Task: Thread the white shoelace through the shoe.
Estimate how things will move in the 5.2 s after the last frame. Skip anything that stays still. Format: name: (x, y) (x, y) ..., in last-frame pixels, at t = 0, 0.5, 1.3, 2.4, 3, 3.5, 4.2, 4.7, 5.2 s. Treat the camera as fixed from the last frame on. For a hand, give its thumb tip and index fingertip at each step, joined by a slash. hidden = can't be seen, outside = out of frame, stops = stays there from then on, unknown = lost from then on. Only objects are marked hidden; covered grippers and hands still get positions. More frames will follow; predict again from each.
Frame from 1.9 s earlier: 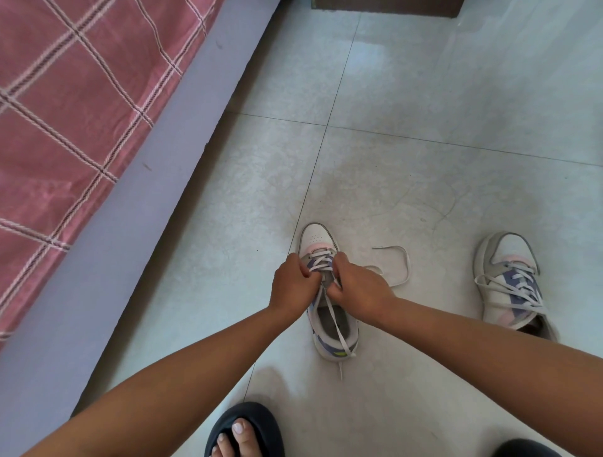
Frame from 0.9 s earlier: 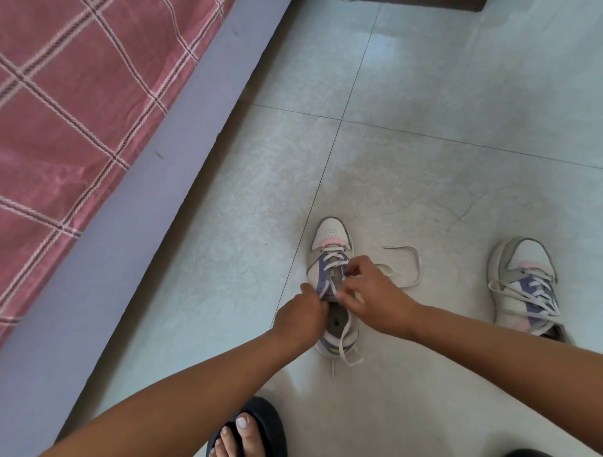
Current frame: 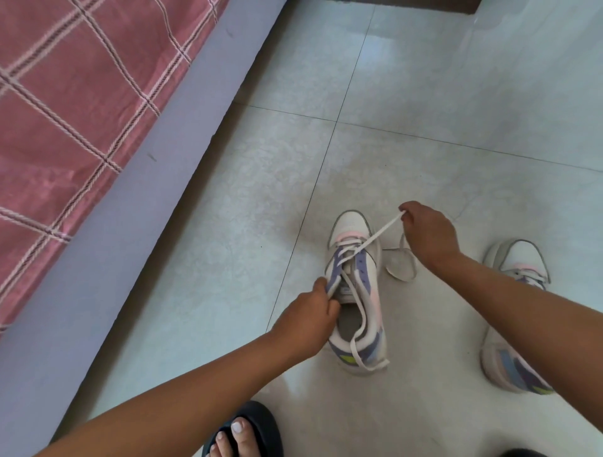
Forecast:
white and purple sneaker: (355, 290) (289, 284) (290, 287) (290, 287) (290, 287) (298, 286) (310, 278) (311, 279) (307, 282)
white shoelace: (363, 247) (315, 252) (337, 240) (305, 254) (299, 254) (310, 254) (304, 265) (328, 256) (320, 251)
left hand: (328, 294)/(328, 286) (277, 297)/(269, 293) (323, 241)/(320, 254) (289, 239)/(285, 246) (290, 267)/(289, 273) (298, 260)/(300, 266) (232, 293)/(229, 297) (318, 257)/(313, 254) (302, 260)/(298, 264)
right hand: (412, 212)/(405, 205) (445, 223)/(437, 227) (504, 188)/(496, 183) (315, 258)/(318, 254) (298, 263)/(300, 264) (306, 289)/(318, 274) (320, 279)/(336, 270) (340, 252)/(351, 237) (337, 252)/(333, 252)

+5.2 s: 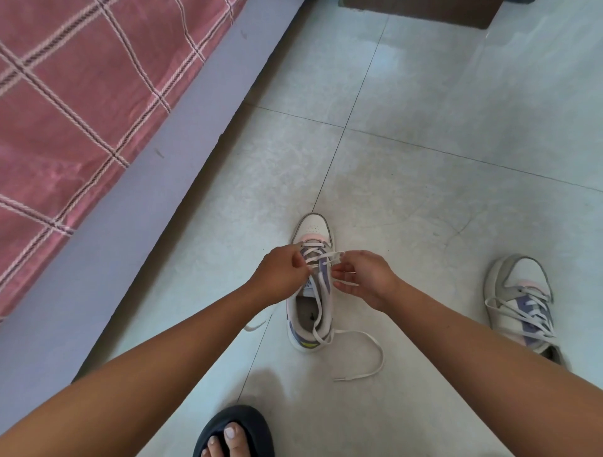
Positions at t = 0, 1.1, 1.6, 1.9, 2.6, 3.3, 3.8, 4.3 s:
white and purple sneaker: (312, 284) (312, 284) (308, 292) (308, 292) (317, 286) (324, 286) stops
white shoelace: (323, 257) (315, 273) (310, 289) (307, 295) (310, 280) (316, 272) (339, 270) (325, 268)
left hand: (305, 265)/(301, 269) (305, 273)/(293, 290) (290, 326)/(276, 331) (288, 345)/(280, 353) (263, 278)/(262, 294) (263, 299)/(249, 307) (331, 266)/(313, 266) (315, 265)/(307, 281)
right hand: (340, 259)/(336, 258) (325, 268)/(329, 267) (313, 294)/(330, 291) (316, 290)/(332, 290) (333, 308)/(331, 289) (345, 265)/(347, 272) (362, 262)/(366, 277) (372, 277)/(376, 267)

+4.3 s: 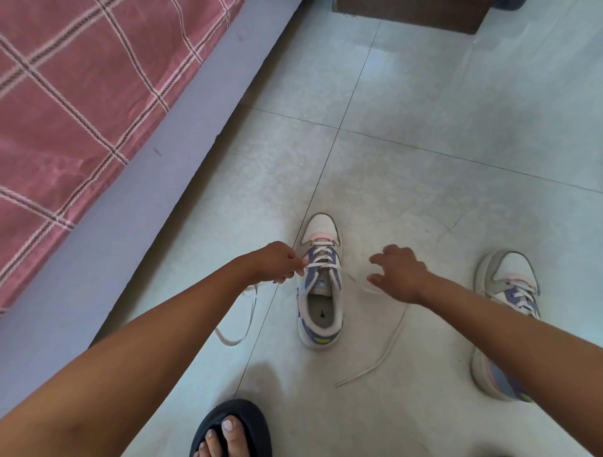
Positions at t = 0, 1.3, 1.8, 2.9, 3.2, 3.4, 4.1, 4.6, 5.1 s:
white shoelace: (320, 263) (299, 249) (313, 258) (316, 264) (315, 267) (319, 275) (317, 265) (321, 286) (319, 269)
left hand: (310, 260)/(303, 277) (170, 326)/(168, 338) (284, 261)/(286, 264) (314, 277)/(310, 266) (306, 293)/(298, 302) (304, 288)/(297, 298) stops
right hand: (366, 272)/(370, 263) (322, 230)/(320, 236) (325, 261)/(325, 263) (320, 272)/(318, 273) (324, 298)/(319, 292) (394, 381)/(382, 382) (323, 279)/(322, 277) (378, 366)/(375, 364) (335, 289)/(337, 282)

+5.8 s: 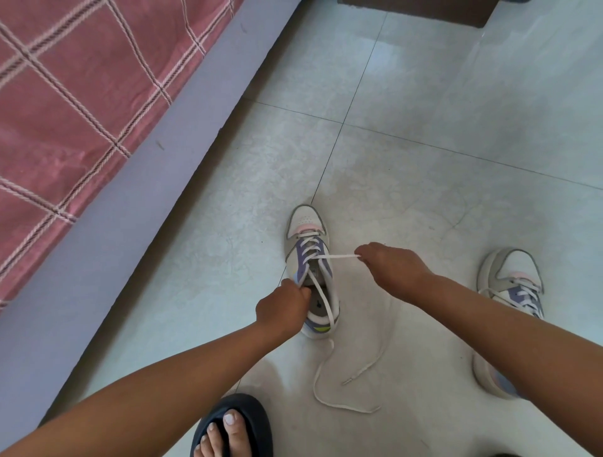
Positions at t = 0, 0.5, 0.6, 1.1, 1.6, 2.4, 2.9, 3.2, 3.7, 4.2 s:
white and purple sneaker: (313, 271) (307, 271) (302, 268) (280, 258) (294, 270) (298, 273) (298, 273) (305, 270) (323, 251) (325, 249)
white shoelace: (322, 257) (329, 249) (325, 245) (307, 234) (310, 252) (303, 254) (301, 257) (302, 251) (319, 263) (326, 245)
left hand: (300, 282)/(293, 294) (294, 279)/(286, 294) (289, 276)/(282, 293) (267, 268)/(263, 288) (288, 283)/(280, 295) (298, 262)/(302, 270) (297, 259)/(296, 264) (293, 250)/(293, 258) (235, 369)/(233, 376) (313, 247)/(309, 251)
right hand: (359, 255)/(357, 251) (458, 217)/(448, 224) (476, 210)/(462, 225) (500, 200)/(490, 224) (407, 251)/(409, 268) (309, 239)/(322, 260) (302, 263)/(326, 274) (313, 263)/(328, 268) (337, 245)/(354, 258) (336, 229)/(337, 232)

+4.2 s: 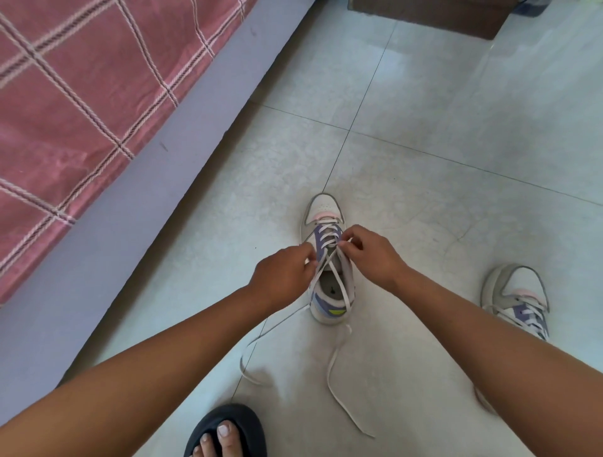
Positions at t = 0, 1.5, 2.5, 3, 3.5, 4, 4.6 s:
white and purple sneaker: (328, 259) (328, 264) (326, 279) (324, 290) stops
white shoelace: (329, 254) (336, 252) (327, 273) (318, 281) (322, 275) (325, 278) (328, 279)
left hand: (315, 256)/(311, 260) (329, 252)/(326, 249) (322, 274)/(319, 286) (296, 280)/(297, 299) (287, 248)/(287, 258) (286, 302)/(277, 304) (327, 283)/(313, 282)
right hand: (340, 239)/(341, 241) (343, 252)/(343, 255) (328, 286)/(341, 293) (309, 305)/(322, 326) (359, 274)/(356, 291) (358, 301)/(364, 312) (327, 285)/(341, 291)

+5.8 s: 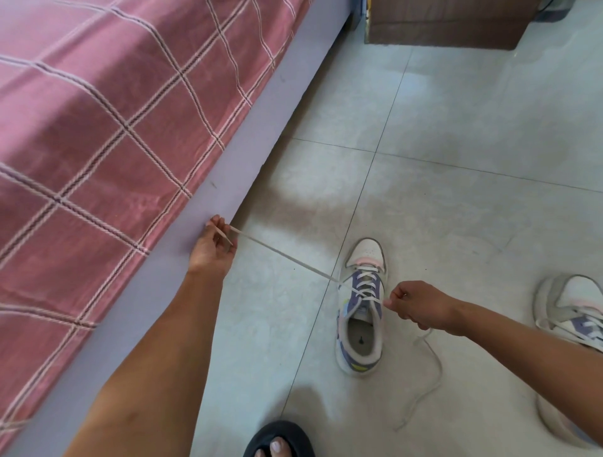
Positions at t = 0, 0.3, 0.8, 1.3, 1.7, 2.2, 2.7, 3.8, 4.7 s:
white shoelace: (346, 285) (357, 290) (363, 293) (362, 293) (363, 294) (360, 294) (364, 306) (365, 299) (371, 295)
left hand: (214, 219)/(221, 217) (281, 249)/(286, 255) (347, 292)/(345, 286) (342, 292)/(345, 288) (355, 300)/(354, 295) (353, 313)/(352, 303) (351, 318)/(345, 323) (355, 316)/(348, 314) (354, 315)/(347, 312)
right hand: (382, 300)/(397, 307) (381, 300)/(395, 308) (381, 301)/(394, 309) (380, 301)/(395, 310) (379, 300)/(391, 308) (355, 304)/(355, 301) (398, 398)/(386, 395) (363, 342)/(361, 342) (399, 308)/(399, 298)

